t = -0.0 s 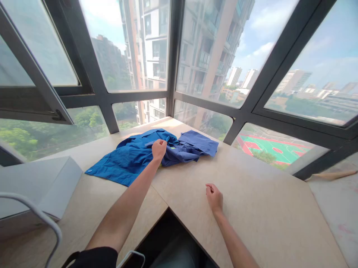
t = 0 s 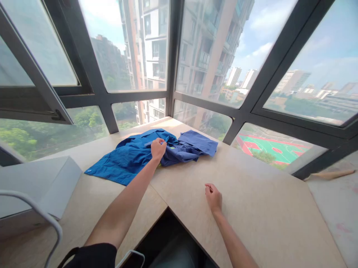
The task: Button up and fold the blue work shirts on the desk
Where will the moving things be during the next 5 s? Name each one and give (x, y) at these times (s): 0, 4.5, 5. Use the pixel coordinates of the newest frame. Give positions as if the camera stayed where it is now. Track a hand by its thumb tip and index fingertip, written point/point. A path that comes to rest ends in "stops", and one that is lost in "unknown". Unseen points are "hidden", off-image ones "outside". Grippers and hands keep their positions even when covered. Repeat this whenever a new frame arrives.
purple-blue work shirt with yellow reflective stripes: (189, 147) hidden (235, 218)
bright teal-blue work shirt: (131, 156) (138, 159) (138, 159)
left hand: (165, 144)/(164, 143) outside outside

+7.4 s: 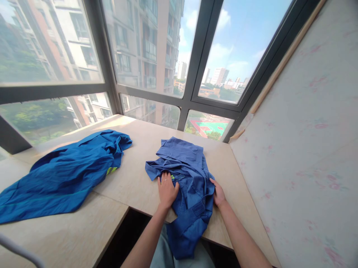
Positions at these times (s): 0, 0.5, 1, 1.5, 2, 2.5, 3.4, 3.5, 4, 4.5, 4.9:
purple-blue work shirt with yellow reflective stripes: (186, 183) (186, 184) (185, 185) (186, 185) (186, 184) (186, 184) (186, 186) (186, 186) (173, 185) (166, 180) (163, 168)
left hand: (176, 182)/(169, 173) (175, 182)/(169, 173) (175, 181)/(169, 173) (175, 181)/(169, 173) (175, 180)/(169, 173) (175, 180)/(170, 172) (175, 181)/(170, 173) (174, 181)/(170, 172) (150, 169)/(153, 163) (136, 149)/(136, 152) (132, 128)/(132, 131)
right hand: (209, 179)/(206, 178) (208, 179)/(206, 178) (208, 178)/(205, 177) (207, 177)/(204, 176) (207, 177)/(204, 176) (207, 177)/(205, 177) (208, 181)/(207, 181) (209, 184)/(207, 183) (214, 181)/(216, 183) (179, 158)/(183, 152) (181, 159)/(180, 156)

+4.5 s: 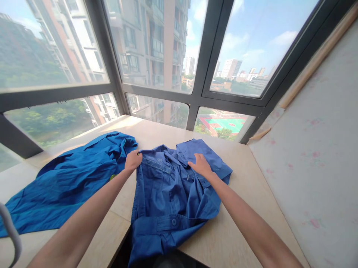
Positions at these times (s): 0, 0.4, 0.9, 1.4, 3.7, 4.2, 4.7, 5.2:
purple-blue work shirt with yellow reflective stripes: (175, 190) (171, 176) (170, 153) (183, 165) (215, 187) (223, 194) (223, 197) (208, 202)
left hand: (140, 153)/(141, 157) (136, 130)/(136, 133) (98, 105)/(97, 106) (141, 153)/(139, 153) (164, 179)/(166, 175) unknown

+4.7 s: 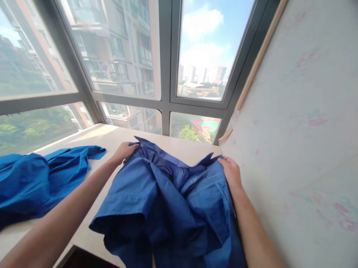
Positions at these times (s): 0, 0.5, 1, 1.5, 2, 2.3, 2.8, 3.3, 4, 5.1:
purple-blue work shirt with yellow reflective stripes: (173, 205) (169, 210) (169, 216) (158, 182) (165, 189) (167, 195) (165, 200) (167, 207) (164, 208) (148, 183)
left hand: (138, 144)/(137, 150) (142, 166)/(140, 161) (132, 176)/(129, 179) (112, 136)/(110, 138) (131, 178)/(135, 166) (140, 199)/(136, 176) (140, 214)/(138, 220) unknown
right hand: (219, 160)/(217, 159) (199, 178)/(204, 175) (197, 182)/(197, 185) (196, 141)/(198, 141) (173, 185)/(175, 174) (169, 212)/(174, 193) (166, 219)/(170, 198) (185, 227)/(182, 210) (129, 227)/(136, 206) (188, 178)/(193, 170)

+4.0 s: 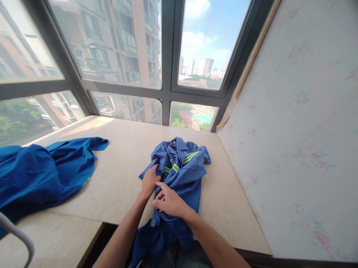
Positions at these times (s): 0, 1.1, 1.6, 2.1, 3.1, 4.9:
purple-blue work shirt with yellow reflective stripes: (176, 186) (155, 169) (155, 165) (159, 159) (162, 158) (173, 168)
left hand: (159, 173)/(157, 164) (125, 153)/(119, 145) (115, 138)/(113, 139) (114, 136)/(107, 129) (133, 176)/(135, 171) (140, 150)/(139, 151)
right hand: (156, 199)/(155, 184) (194, 160)/(197, 154) (205, 145)/(205, 144) (207, 145)/(210, 138) (200, 175)/(197, 171) (182, 202)/(173, 185)

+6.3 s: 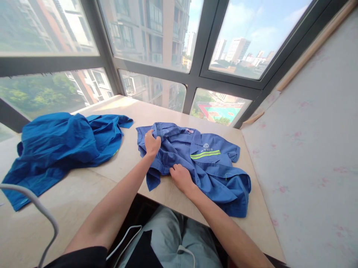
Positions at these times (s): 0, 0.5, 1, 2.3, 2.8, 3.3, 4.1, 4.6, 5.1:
purple-blue work shirt with yellow reflective stripes: (191, 162) (189, 168) (188, 170) (179, 152) (178, 152) (178, 152) (179, 151) (179, 151) (182, 151)
left hand: (156, 138)/(154, 131) (141, 148)/(141, 146) (147, 140)/(143, 140) (154, 136)/(147, 129) unknown
right hand: (174, 173)/(172, 173) (187, 219)/(177, 220) (193, 154)/(190, 147) (201, 140)/(203, 140) (213, 159)/(215, 154) (214, 160)/(213, 156) (224, 162)/(225, 164) (231, 158)/(230, 152) (232, 158)/(233, 159)

